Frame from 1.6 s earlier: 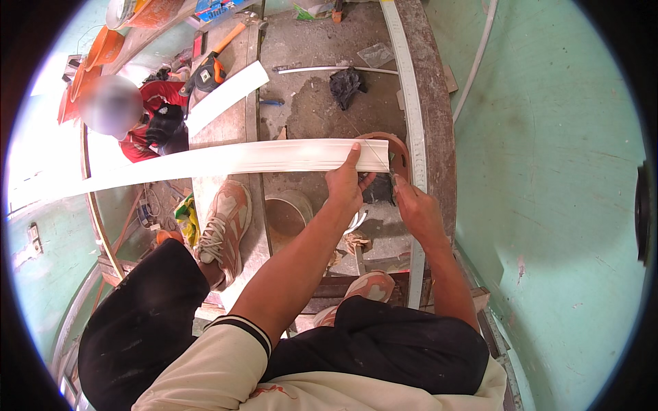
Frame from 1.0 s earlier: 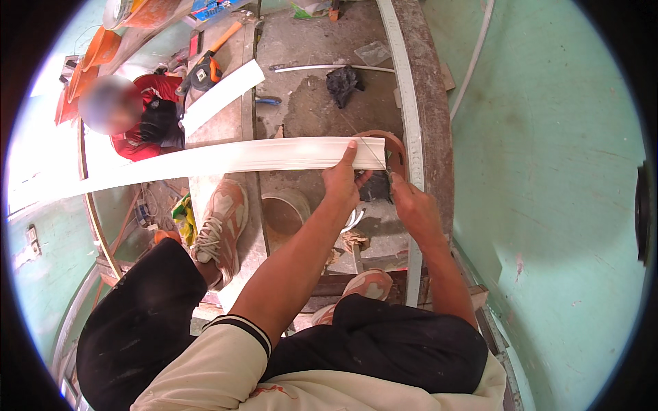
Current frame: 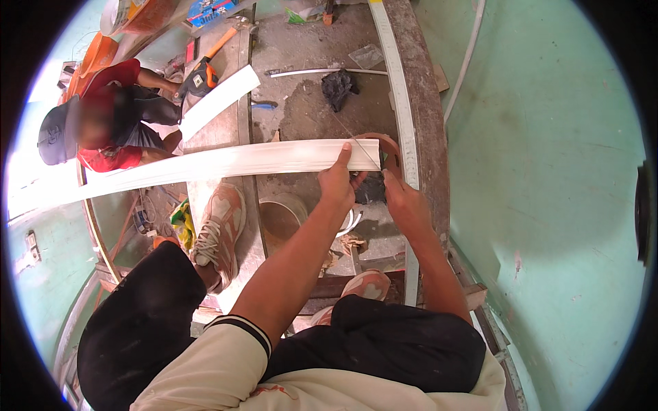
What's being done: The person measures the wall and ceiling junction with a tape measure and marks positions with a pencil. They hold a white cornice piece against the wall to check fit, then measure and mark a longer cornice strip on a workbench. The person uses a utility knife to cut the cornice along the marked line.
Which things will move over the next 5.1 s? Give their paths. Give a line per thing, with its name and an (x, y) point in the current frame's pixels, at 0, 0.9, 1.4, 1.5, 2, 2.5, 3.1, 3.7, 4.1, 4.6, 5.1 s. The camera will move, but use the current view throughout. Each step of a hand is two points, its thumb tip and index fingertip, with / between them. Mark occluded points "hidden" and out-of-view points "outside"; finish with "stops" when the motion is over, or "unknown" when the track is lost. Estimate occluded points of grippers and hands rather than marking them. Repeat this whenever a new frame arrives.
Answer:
long white cornice strip: (220, 162) (218, 164) (216, 162) (213, 164) (216, 162) (212, 164) (215, 164) (204, 168) (215, 165) (223, 163) (222, 165)
thin metal cutting blade: (359, 145) (373, 164) (358, 144) (371, 160) (361, 147) (368, 160) (359, 145) (378, 168) (371, 164) (363, 150) (377, 169)
right hand: (391, 192)/(388, 174) (401, 206)/(398, 188) (394, 193)/(390, 172) (401, 207)/(398, 188) (394, 198)/(390, 178) (399, 205)/(395, 188) (393, 193)/(391, 172) (405, 210)/(400, 195) (399, 205)/(395, 183) (397, 202)/(394, 183) (405, 209)/(401, 190)

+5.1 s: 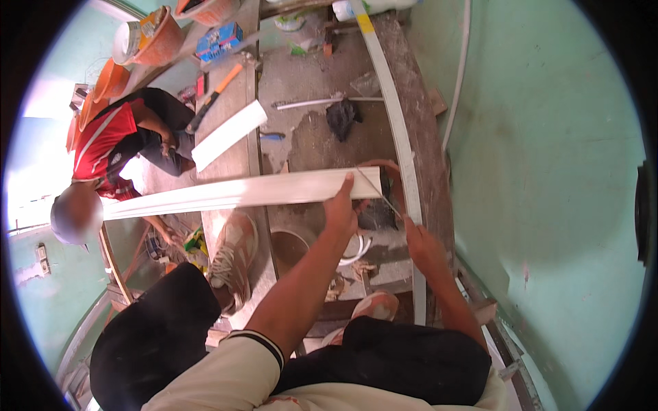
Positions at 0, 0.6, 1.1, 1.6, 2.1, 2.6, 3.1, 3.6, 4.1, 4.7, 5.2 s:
long white cornice strip: (234, 193) (232, 192) (234, 190) (234, 188) (232, 194) (229, 191) (224, 190) (226, 189) (222, 188) (222, 180) (221, 181)
thin metal cutting blade: (380, 194) (377, 190) (376, 188) (364, 172) (384, 201) (411, 198) (364, 179) (408, 189) (461, 214) (451, 220) (445, 216)
left hand: (349, 174)/(349, 175) (348, 171)/(346, 173) (349, 177)/(347, 179) (348, 174)/(346, 174) (349, 172)/(346, 174) (346, 174)/(346, 175) (344, 172)/(348, 174) (349, 176)/(349, 175) (326, 176)/(310, 160) (322, 160)/(318, 161) (325, 165)/(322, 163)
right hand: (409, 231)/(404, 212) (408, 234)/(404, 215) (407, 229)/(400, 211) (398, 221)/(393, 200) (414, 237)/(407, 219) (424, 235)/(424, 218) (393, 233)/(391, 209) (410, 232)/(413, 213) (449, 249)/(454, 237) (449, 252)/(458, 239) (443, 252)/(450, 243)

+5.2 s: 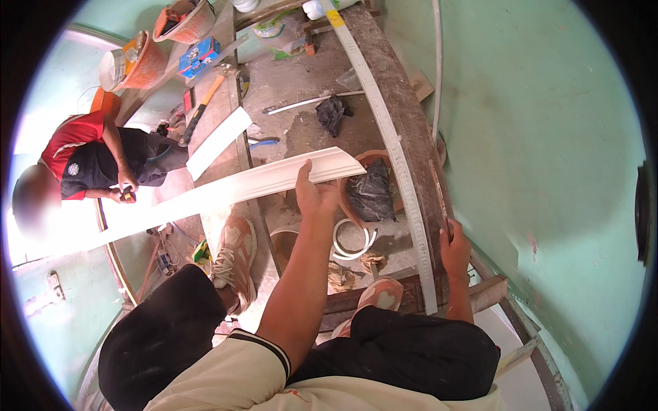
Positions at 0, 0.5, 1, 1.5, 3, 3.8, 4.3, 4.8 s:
long white cornice strip: (220, 193) (220, 197) (211, 199) (211, 199) (214, 218) (202, 200) (234, 190) (262, 180)
left hand: (310, 159)/(309, 159) (321, 170)/(329, 173) (397, 240)/(370, 250) (200, 269)/(205, 257) (140, 228)/(147, 220) (154, 218)/(162, 209) (171, 218)/(176, 213) (184, 213)/(191, 210)
right hand: (443, 232)/(449, 222) (441, 231)/(448, 220) (438, 229)/(447, 219) (459, 215)/(462, 216) (281, 213)/(262, 181) (334, 136)/(307, 109) (386, 98)/(364, 75) (472, 145)/(469, 120)

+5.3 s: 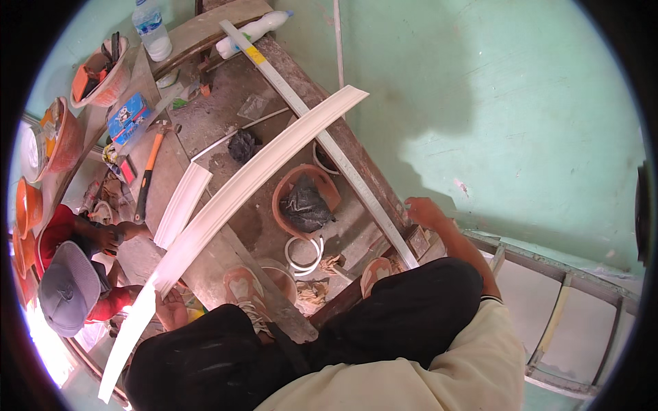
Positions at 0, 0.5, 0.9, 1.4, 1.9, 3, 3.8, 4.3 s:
thin metal cutting blade: hidden hidden (384, 196) (390, 189) (389, 180) (356, 179) (322, 220) (205, 343)
left hand: (155, 290)/(159, 285) (166, 266)/(168, 269) (170, 218)/(169, 214) (234, 264)/(233, 255) (264, 282)/(259, 273) (203, 352)/(198, 338) outside outside
right hand: (406, 213)/(406, 206) (394, 217)/(402, 211) (391, 214)/(395, 212) (404, 207)/(406, 204) (401, 205)/(401, 202) (379, 209)/(392, 208) (414, 290)/(423, 278) (297, 404)/(324, 387)

